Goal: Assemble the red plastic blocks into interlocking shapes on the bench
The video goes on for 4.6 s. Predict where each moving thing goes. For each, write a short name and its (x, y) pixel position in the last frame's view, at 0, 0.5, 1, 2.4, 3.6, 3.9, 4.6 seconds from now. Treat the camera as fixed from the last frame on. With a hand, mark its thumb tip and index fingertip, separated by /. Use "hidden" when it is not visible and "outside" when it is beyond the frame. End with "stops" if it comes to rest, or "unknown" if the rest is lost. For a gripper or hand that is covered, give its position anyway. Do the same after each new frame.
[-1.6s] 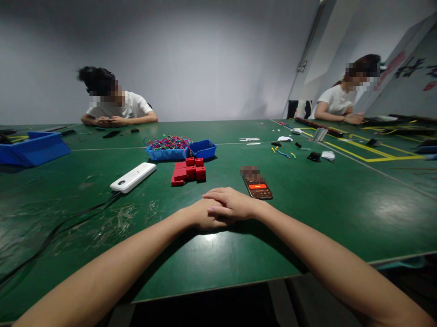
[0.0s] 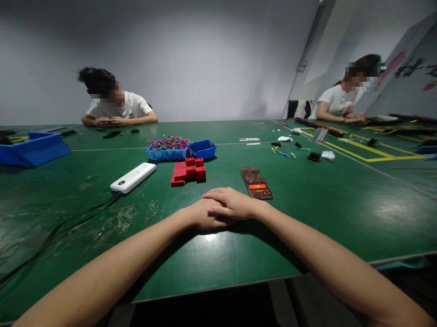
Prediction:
red U-shaped plastic base block: (200, 171) (200, 171) (200, 171) (201, 168) (222, 179) (223, 184) (222, 185)
left hand: (229, 225)/(237, 217) (229, 224)/(237, 218) (229, 223)/(238, 217) (212, 186)/(210, 173) (218, 191)/(223, 185) (224, 196)/(221, 186) (218, 184)/(218, 190)
right hand: (208, 214)/(201, 198) (208, 214)/(201, 198) (208, 213)/(201, 198) (218, 198)/(215, 190) (225, 178)/(222, 185) stops

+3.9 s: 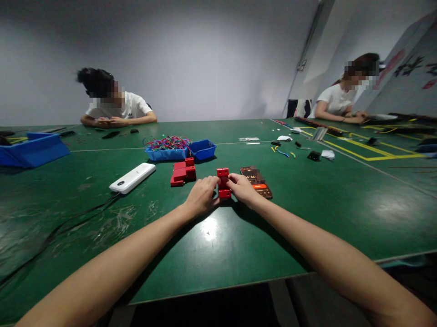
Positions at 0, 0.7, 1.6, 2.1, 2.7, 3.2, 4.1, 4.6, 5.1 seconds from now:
left hand: (224, 195)/(220, 186) (218, 184)/(218, 190) (216, 181)/(217, 188) (216, 181)/(216, 189) stops

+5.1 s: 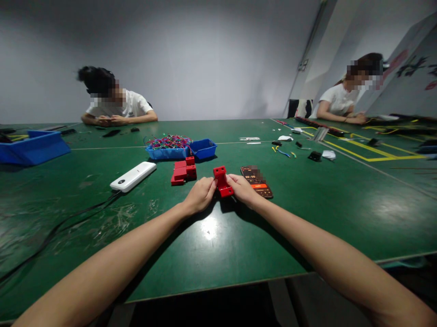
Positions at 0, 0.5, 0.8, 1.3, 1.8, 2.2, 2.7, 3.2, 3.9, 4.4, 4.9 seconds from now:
red U-shaped plastic base block: (223, 183) (224, 182) (223, 184) (219, 181) (216, 177) (219, 178) (218, 179) (218, 176) (226, 189) (217, 180) (213, 180)
left hand: (216, 182)/(214, 192) (218, 180)/(217, 184) (219, 181)/(219, 174) (215, 175)/(214, 179) (212, 172)/(211, 175) (217, 179)/(212, 168) (219, 177)/(212, 167) (221, 181)/(212, 168) (229, 200)/(225, 175) (223, 183)/(213, 170) (215, 170)/(212, 175)
right hand: (223, 176)/(222, 185) (223, 174)/(224, 183) (220, 177)/(221, 185) (225, 172)/(219, 181) (226, 168)/(219, 175) (227, 178)/(220, 175) (233, 166)/(223, 172) (227, 168)/(224, 175) (219, 185)/(216, 180) (220, 175)/(216, 177) (215, 187)/(217, 181)

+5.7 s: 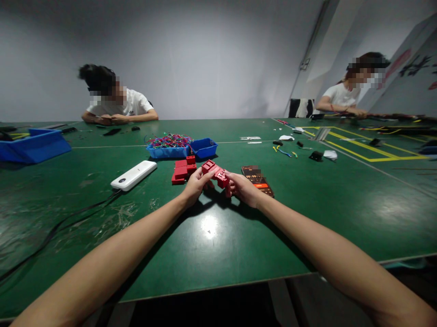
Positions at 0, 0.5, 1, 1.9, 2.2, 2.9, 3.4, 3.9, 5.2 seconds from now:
red U-shaped plastic base block: (216, 174) (220, 172) (221, 173) (220, 172) (216, 177) (218, 180) (217, 185) (221, 180) (222, 182)
left hand: (216, 171)/(215, 170) (220, 175)/(215, 176) (220, 175)/(212, 177) (218, 172)/(214, 189) (218, 176)/(216, 189) (215, 171)/(209, 180) (218, 178)/(209, 177) (220, 179)/(220, 181) (220, 177)/(219, 181)
right hand: (223, 172)/(221, 180) (234, 164)/(224, 179) (235, 165)/(221, 180) (229, 165)/(220, 186) (224, 174)/(218, 189) (223, 171)/(215, 188) (216, 183)/(216, 191) (220, 178)/(216, 178) (220, 175)/(217, 182)

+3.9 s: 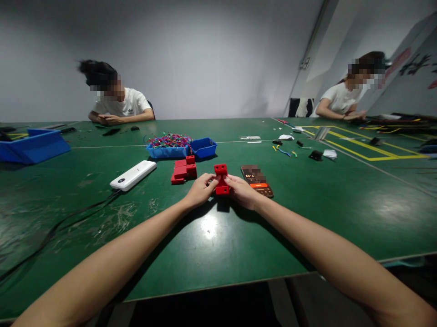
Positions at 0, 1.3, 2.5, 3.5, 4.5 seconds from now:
left hand: (220, 179)/(220, 180) (220, 177)/(219, 181) (219, 177)/(219, 181) (217, 177)/(219, 182) (209, 178)/(193, 155)
right hand: (220, 177)/(216, 178) (220, 174)/(217, 182) (222, 177)/(218, 182) (222, 175)/(221, 183) (222, 175)/(224, 184)

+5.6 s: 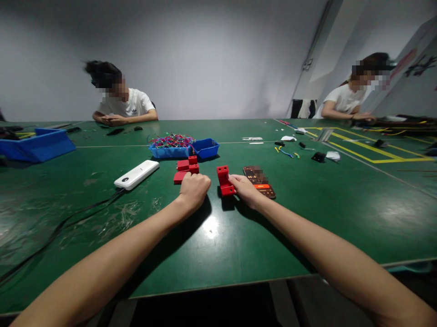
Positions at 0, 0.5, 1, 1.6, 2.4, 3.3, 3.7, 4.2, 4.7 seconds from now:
red U-shaped plastic base block: (225, 182) (224, 183) (223, 185) (223, 185) (220, 182) stops
small red plug-in block: hidden (209, 181) hidden hidden (228, 177) (228, 176) (227, 178) (228, 175) (232, 176)
left hand: (202, 181)/(203, 185) (213, 181)/(213, 168) (215, 187)/(216, 166) (221, 202)/(218, 163) (221, 198)/(217, 168) (220, 195)/(214, 166) (218, 197)/(214, 164) (217, 198)/(216, 167) (218, 198)/(216, 167)
right hand: (224, 175)/(226, 184) (222, 177)/(219, 181) (221, 179)/(220, 186) (222, 178)/(221, 185) (222, 176)/(222, 182) (230, 180)/(231, 179) (230, 183)/(229, 181) (229, 176)/(235, 173) (236, 167)/(238, 168)

